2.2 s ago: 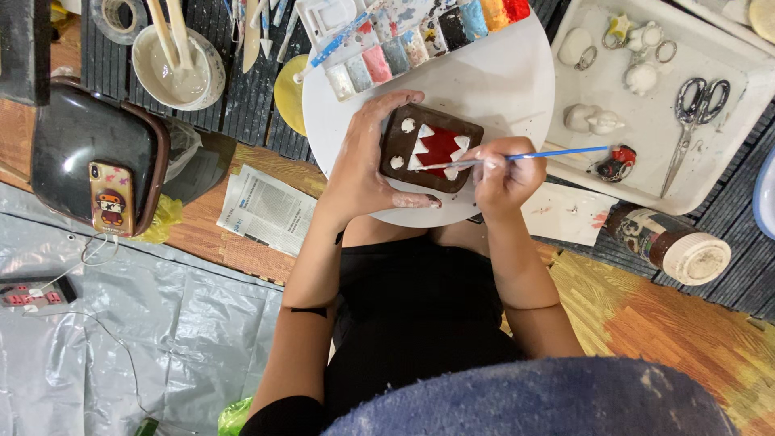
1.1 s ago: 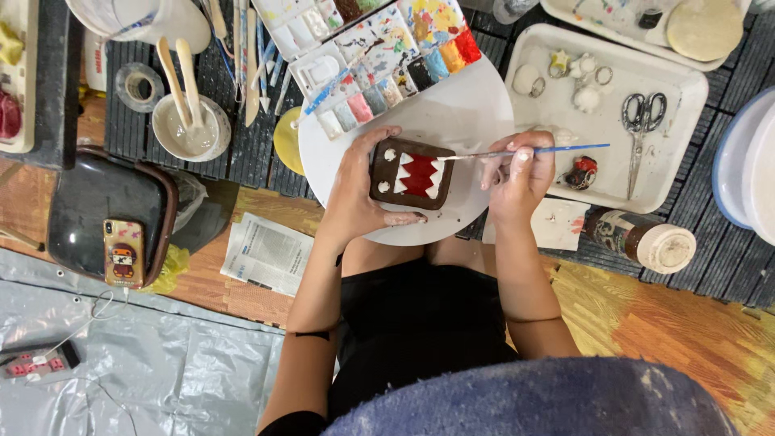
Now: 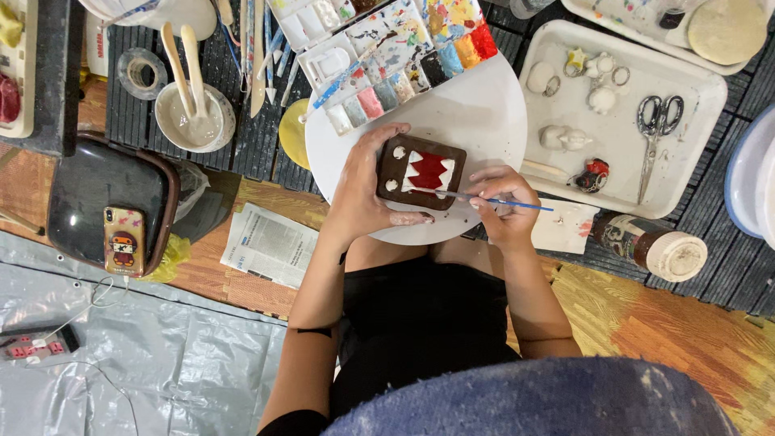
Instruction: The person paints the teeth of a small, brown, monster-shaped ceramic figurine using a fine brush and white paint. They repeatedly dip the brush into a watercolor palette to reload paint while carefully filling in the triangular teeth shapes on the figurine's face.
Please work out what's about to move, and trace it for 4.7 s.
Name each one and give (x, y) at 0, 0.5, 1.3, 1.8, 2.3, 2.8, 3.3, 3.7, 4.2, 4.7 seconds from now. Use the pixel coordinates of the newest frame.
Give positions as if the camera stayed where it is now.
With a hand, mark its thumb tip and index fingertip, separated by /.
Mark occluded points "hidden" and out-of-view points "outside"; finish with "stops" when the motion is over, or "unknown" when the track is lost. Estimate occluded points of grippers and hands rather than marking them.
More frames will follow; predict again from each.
fine blue-handled paintbrush: (484, 199) (486, 197) (482, 197) (484, 200) (555, 189) (558, 238) (538, 247) (611, 226) (521, 142) (431, 36)
left hand: (429, 224)/(396, 128) (429, 222)/(396, 128) (430, 223)/(398, 128) (430, 224)/(397, 129) (432, 227)/(398, 129) (476, 277)/(479, 248) (486, 262)/(493, 220) (490, 287)/(501, 242) (427, 222)/(374, 151) (424, 216)/(372, 153)
right hand: (472, 198)/(486, 194) (479, 195)/(489, 191) (473, 194)/(485, 189) (470, 197)/(489, 194) (560, 198)/(566, 194) (549, 230)/(555, 230) (532, 241)/(536, 238) (602, 214)/(596, 212) (509, 135)/(512, 133) (420, 33)/(424, 30)

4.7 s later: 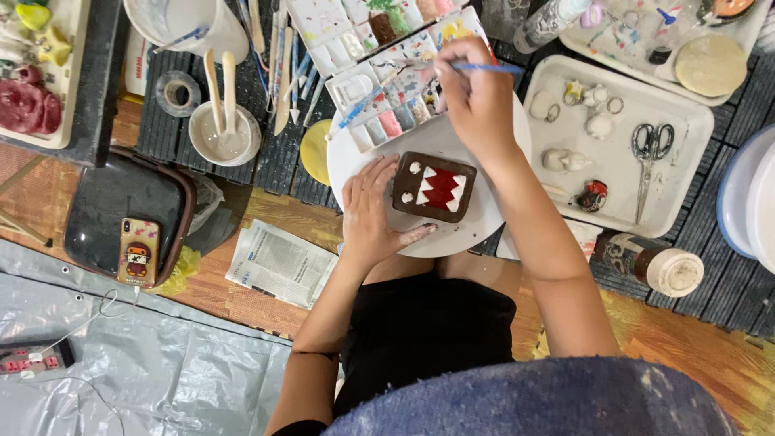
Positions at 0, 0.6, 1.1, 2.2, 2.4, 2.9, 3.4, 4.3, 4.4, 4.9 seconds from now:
fine blue-handled paintbrush: (451, 65) (395, 35) (519, 98) (496, 216) (493, 219) (494, 220) (504, 207) (500, 211) (505, 213) (508, 210)
right hand: (441, 62)/(444, 60) (388, 31)/(391, 30) (491, 97)/(491, 97) (483, 213)/(481, 207) (478, 214)/(476, 209) (480, 215)/(480, 208) (487, 204)/(485, 199) (485, 208)/(483, 204) (489, 208)/(487, 205) (492, 207)/(490, 201)

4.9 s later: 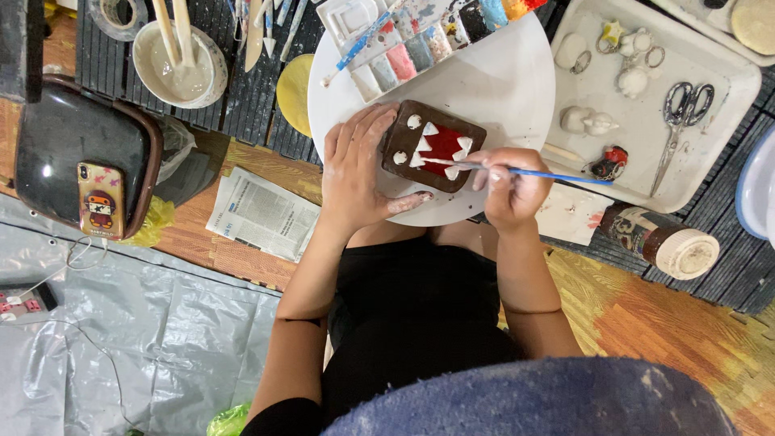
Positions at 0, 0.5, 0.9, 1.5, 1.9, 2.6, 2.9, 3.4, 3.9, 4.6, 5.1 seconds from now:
fine blue-handled paintbrush: (517, 171) (518, 178) (509, 189) (499, 195) (503, 196) (505, 200) (497, 200) (513, 193) (517, 187) (508, 182) (519, 179)
right hand: (498, 167)/(495, 159) (502, 174)/(491, 167) (494, 177)/(487, 175) (479, 182)/(473, 178) (483, 181)/(479, 179) (481, 185)/(477, 182) (475, 186)/(472, 184) (492, 180)/(486, 178) (498, 175)/(490, 171) (490, 173)/(479, 169) (500, 167)/(492, 162)

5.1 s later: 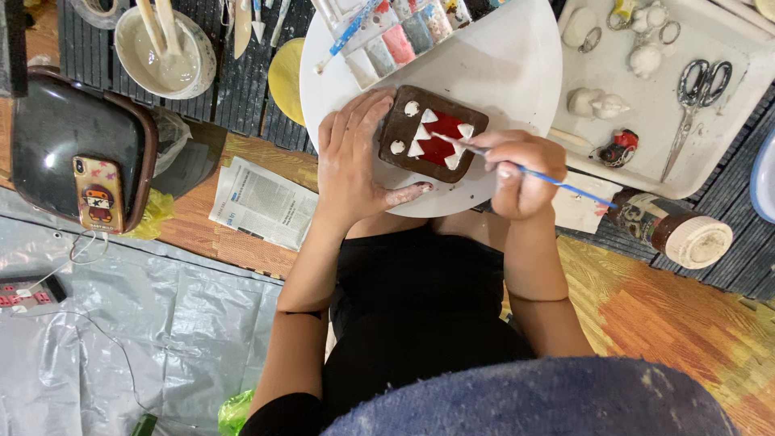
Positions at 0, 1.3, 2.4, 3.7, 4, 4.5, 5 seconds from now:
fine blue-handled paintbrush: (522, 170) (507, 177) (515, 170) (480, 152) (483, 154) (487, 155) (559, 134)
brown monster figurine: (432, 133) (432, 135) (431, 139) (410, 134) (410, 133) (411, 132) (414, 144)
left hand: (433, 186)/(385, 98) (430, 187)/(386, 98) (430, 190)/(384, 102) (439, 165)/(355, 116) (437, 169)/(357, 114) (439, 169)/(357, 117) (432, 183)/(370, 118)
right hand: (501, 158)/(493, 152) (483, 154)/(481, 149) (500, 155)/(493, 147) (461, 140)/(459, 131) (467, 144)/(466, 133) (470, 146)/(467, 134) (565, 135)/(547, 118)

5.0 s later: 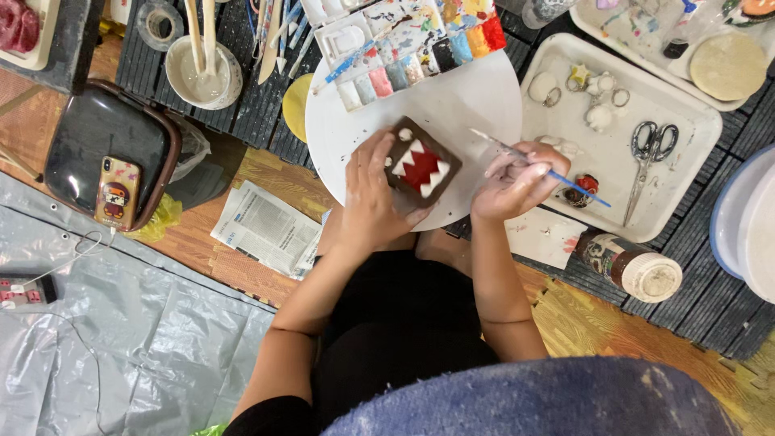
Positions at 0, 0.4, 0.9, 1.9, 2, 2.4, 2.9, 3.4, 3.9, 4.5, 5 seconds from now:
fine blue-handled paintbrush: (541, 168) (539, 154) (534, 156) (497, 202) (496, 202) (499, 204) (535, 57) outside outside (515, 193) (510, 192)
brown monster figurine: (420, 163) (419, 174) (419, 172) (417, 173) (416, 174) (418, 174) (420, 175) (420, 181) stops
left hand: (433, 202)/(387, 135) (398, 215)/(394, 131) (416, 229)/(402, 127) (419, 212)/(402, 127) (418, 208)/(404, 126) (420, 215)/(402, 125) (419, 220)/(403, 128) (420, 223)/(400, 133) (419, 224)/(401, 133) (418, 217)/(403, 133) (423, 222)/(407, 138)
right hand: (546, 169)/(532, 156) (548, 153)/(534, 143) (535, 156)/(524, 150) (487, 195)/(477, 183) (487, 195)/(477, 182) (492, 198)/(483, 184) (513, 52)/(516, 44) outside outside (494, 186)/(493, 181) (487, 185)/(482, 181)

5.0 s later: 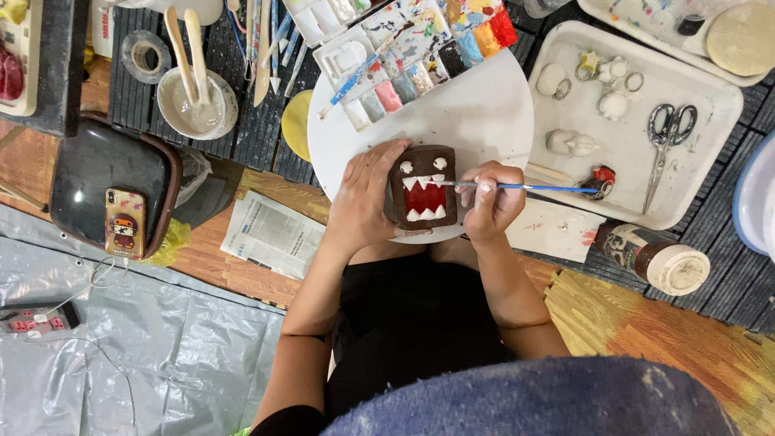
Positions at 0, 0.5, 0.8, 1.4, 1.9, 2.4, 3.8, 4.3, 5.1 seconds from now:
fine blue-handled paintbrush: (515, 187) (517, 185) (516, 187) (516, 191) (513, 201) (513, 203) (524, 178) (521, 189) (522, 189)
right hand: (489, 182)/(485, 175) (489, 181)/(483, 175) (492, 180)/(485, 176) (491, 183)/(486, 179) (486, 190)/(482, 184) (489, 193)/(484, 186) (509, 183)/(506, 178) (487, 189)/(493, 183) (485, 186)/(490, 181)

